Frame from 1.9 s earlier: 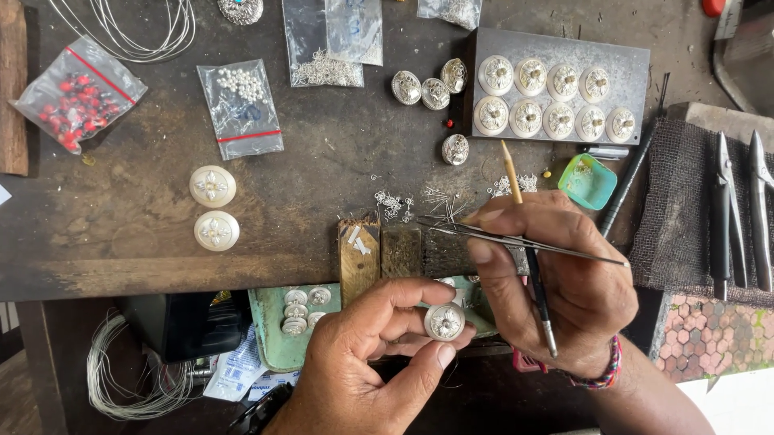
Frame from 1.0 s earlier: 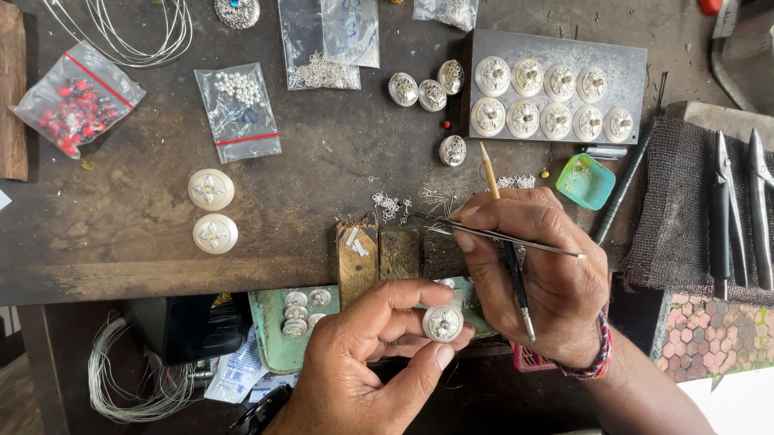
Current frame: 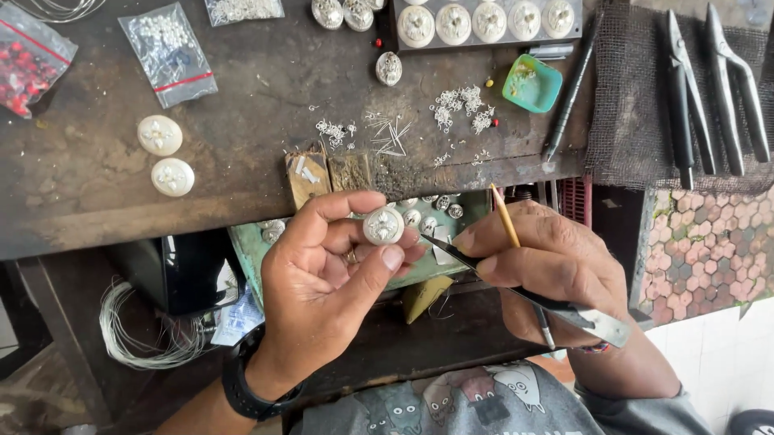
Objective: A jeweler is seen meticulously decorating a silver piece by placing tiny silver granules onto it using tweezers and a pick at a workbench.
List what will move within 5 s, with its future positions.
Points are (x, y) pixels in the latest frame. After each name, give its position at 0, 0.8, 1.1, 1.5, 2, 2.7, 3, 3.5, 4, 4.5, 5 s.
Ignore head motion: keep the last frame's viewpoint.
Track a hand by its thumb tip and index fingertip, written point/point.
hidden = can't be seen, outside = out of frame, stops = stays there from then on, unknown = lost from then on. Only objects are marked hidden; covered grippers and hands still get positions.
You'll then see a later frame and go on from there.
long metal tweezers: (527, 291) (518, 291) (516, 286) (513, 282) (519, 279) (508, 279) stops
wooden pick with black grip: (522, 266) (514, 274) (513, 270) (509, 269) (517, 265) (507, 266) stops
left hand: (396, 254)/(384, 207) (395, 250)/(370, 205) (398, 250)/(374, 207) (400, 251)/(377, 206) (402, 253)/(387, 208) (405, 256)/(397, 207) stops
right hand: (499, 268)/(487, 270) (478, 287)/(495, 263) (477, 285)/(494, 262) (473, 276)/(488, 260) (481, 273)/(496, 258) (472, 275)/(482, 265) (468, 277)/(484, 262) (468, 275)/(482, 262) (465, 275)/(478, 257) (465, 273)/(478, 258) (471, 273)/(484, 262)

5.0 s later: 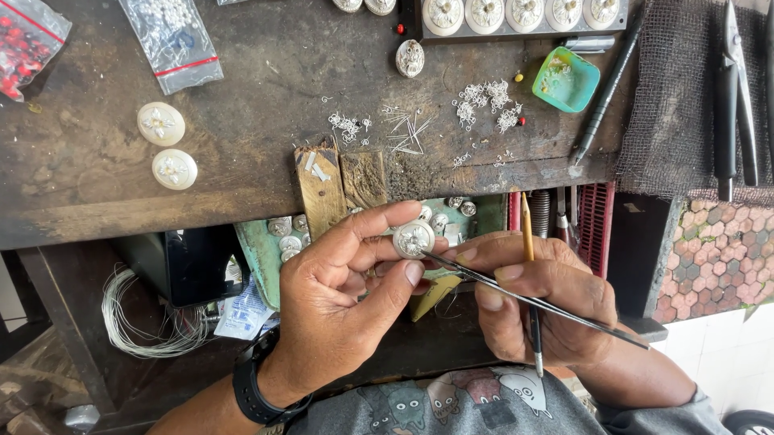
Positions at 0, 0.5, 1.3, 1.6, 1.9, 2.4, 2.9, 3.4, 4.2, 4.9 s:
round ornate silver piece: (414, 239) (414, 239) (410, 242) (413, 252) (417, 266) (430, 277) (429, 254) (420, 245) (409, 249) (407, 248)
long metal tweezers: (535, 301) (534, 301) (598, 270) (623, 259) (625, 232) outside (735, 87) (706, 89) stops
wooden pick with black grip: (531, 284) (530, 283) (599, 275) (643, 284) (673, 293) outside outside (682, 170) (646, 140) (647, 140)
left hand: (416, 266)/(416, 212) (417, 266)/(416, 213) (413, 270)/(416, 207) (429, 286)/(422, 222) (430, 295)/(422, 239) (436, 307)/(439, 248) (445, 285)/(428, 227) (437, 268)/(422, 216) (423, 274)/(415, 222) (421, 273)/(413, 222)
right hand: (493, 292)/(510, 281) (492, 292)/(506, 282) (554, 259)/(580, 267) (599, 280)/(641, 269) (624, 276)/(666, 272) outside outside (666, 147)/(681, 103) (632, 113)/(637, 108) (641, 116)/(637, 107)

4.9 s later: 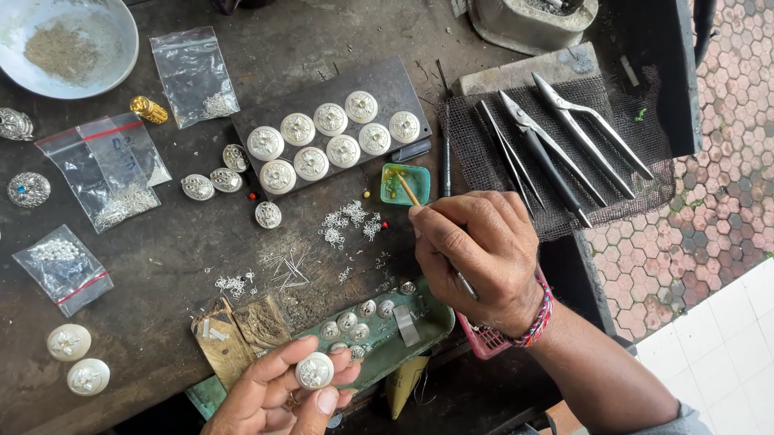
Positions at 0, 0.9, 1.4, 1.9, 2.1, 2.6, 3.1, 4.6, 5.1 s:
round ornate silver piece: (314, 370) (282, 385) (259, 392) (267, 389) (264, 390) (266, 390) (266, 391) (288, 378) (292, 378)
wooden pick with black grip: (437, 236) (425, 380) outside (354, 433) outside outside outside (478, 336) (534, 191)
left hand: (331, 391)/(317, 340) (297, 412)/(282, 358) (267, 419)/(255, 360) (277, 416)/(261, 360) (274, 415)/(260, 361) (275, 415)/(261, 361) (277, 417)/(264, 360) (297, 396)/(284, 348) (307, 404)/(290, 349)
right hand: (427, 218)/(415, 216) (405, 368)/(409, 361) outside/(333, 420) (340, 433)/(332, 415) outside/(332, 418) outside/(332, 421) outside/(330, 423) (448, 298)/(438, 289) (510, 180)/(507, 163)

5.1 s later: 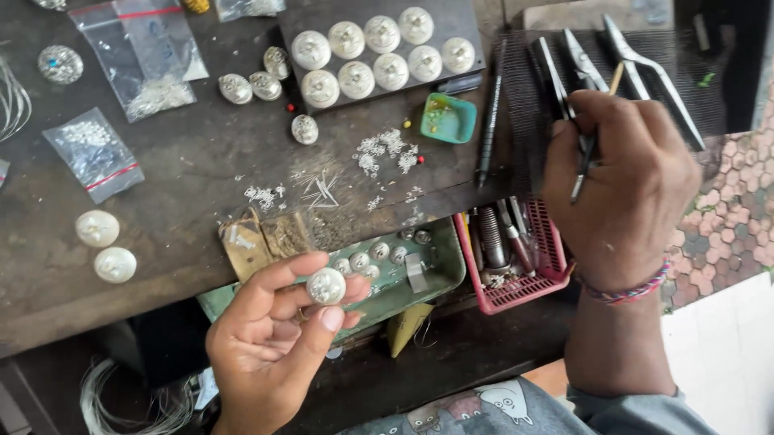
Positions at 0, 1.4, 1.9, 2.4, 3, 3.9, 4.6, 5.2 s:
round ornate silver piece: (325, 286) (330, 286) (332, 285) (326, 284) (300, 289) (303, 283) (303, 284) (320, 291)
long metal tweezers: (561, 97) (463, 208) (453, 209) (471, 225) (447, 286) (452, 338) (473, 334) (452, 330)
wooden pick with black grip: (596, 133) (458, 195) (450, 198) (457, 215) (413, 286) (420, 317) (447, 313) (420, 314)
left hand: (339, 312)/(325, 260) (342, 303)/(326, 260) (343, 304)/(329, 259) (337, 300)/(328, 258) (309, 316)/(300, 266) (315, 306)/(299, 258) (317, 308)/(301, 260) (329, 313)/(317, 267)
right hand: (572, 119)/(573, 100) (429, 194)/(438, 184) (422, 196)/(429, 186) (428, 214)/(443, 208) (392, 298)/(410, 287) (399, 349)/(399, 333) (434, 328)/(391, 303) (401, 326)/(403, 321)

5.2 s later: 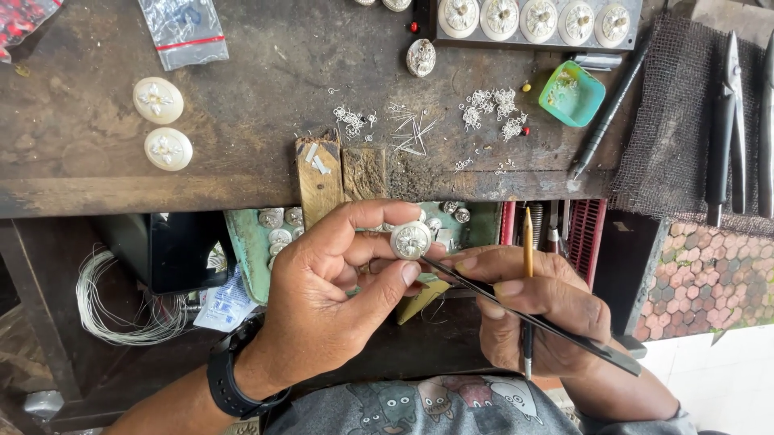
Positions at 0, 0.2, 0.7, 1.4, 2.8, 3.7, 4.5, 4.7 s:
round ornate silver piece: (411, 240) (410, 241) (410, 240) (412, 239) (410, 239) (383, 225) stops
long metal tweezers: (532, 318) (526, 317) (523, 315) (529, 311) (574, 304) (454, 176) (455, 175) (519, 186)
wooden pick with black grip: (527, 294) (524, 293) (521, 292) (524, 288) (572, 283) (462, 167) (463, 168) (520, 180)
left hand: (414, 267)/(415, 214) (414, 269)/(416, 216) (414, 269)/(415, 215) (415, 267)/(416, 211) (414, 264)/(418, 212) (388, 247)/(393, 200) (387, 249)/(391, 201) (394, 249)/(394, 202)
right hand: (502, 301)/(504, 296) (499, 301)/(503, 297) (494, 298)/(500, 296) (501, 292)/(505, 288) (534, 285)/(558, 286) (424, 167)/(437, 152) (429, 166)/(440, 159) (475, 184)/(507, 184)

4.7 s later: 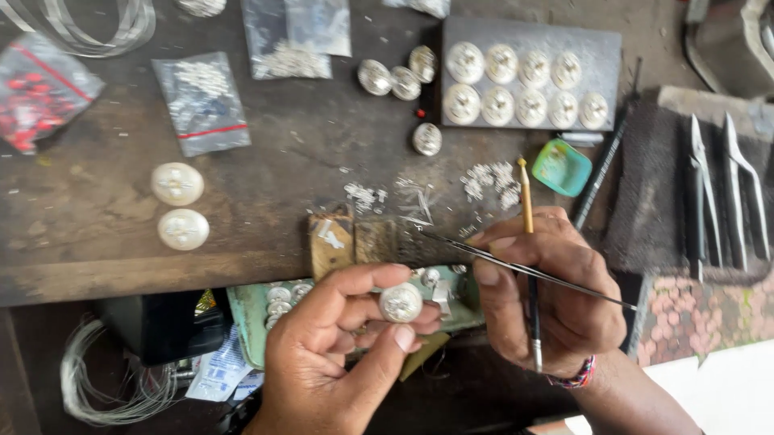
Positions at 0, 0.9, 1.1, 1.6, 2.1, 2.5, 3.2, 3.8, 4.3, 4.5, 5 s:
round ornate silver piece: (400, 302) (414, 299) (414, 299) (413, 300) (415, 301) (416, 301) (416, 301) (430, 310) stops
long metal tweezers: (530, 272) (552, 296) (565, 293) (563, 292) (564, 273) (566, 272) (559, 281) (582, 368) (549, 385) (584, 368) (590, 287)
wooden pick with black grip: (531, 266) (552, 286) (564, 284) (564, 282) (565, 273) (566, 273) (558, 277) (579, 346) (546, 362) (579, 345) (585, 283)
left hand: (411, 329)/(408, 280) (424, 317)/(413, 272) (427, 316)/(412, 274) (425, 320)/(411, 275) (426, 320)/(412, 276) (426, 320)/(415, 274) (427, 321)/(416, 274) (436, 336)/(440, 281) (429, 339)/(434, 284) (440, 339)/(443, 283) (442, 338)/(439, 288)
right hand: (486, 266)/(520, 271) (513, 285)/(549, 286) (523, 284)/(566, 283) (523, 283)/(569, 281) (525, 267)/(552, 254) (526, 262)/(556, 257) (518, 273)/(546, 258) (539, 353)/(547, 365) (511, 371)/(520, 369) (537, 345)/(544, 346) (550, 271)/(577, 269)

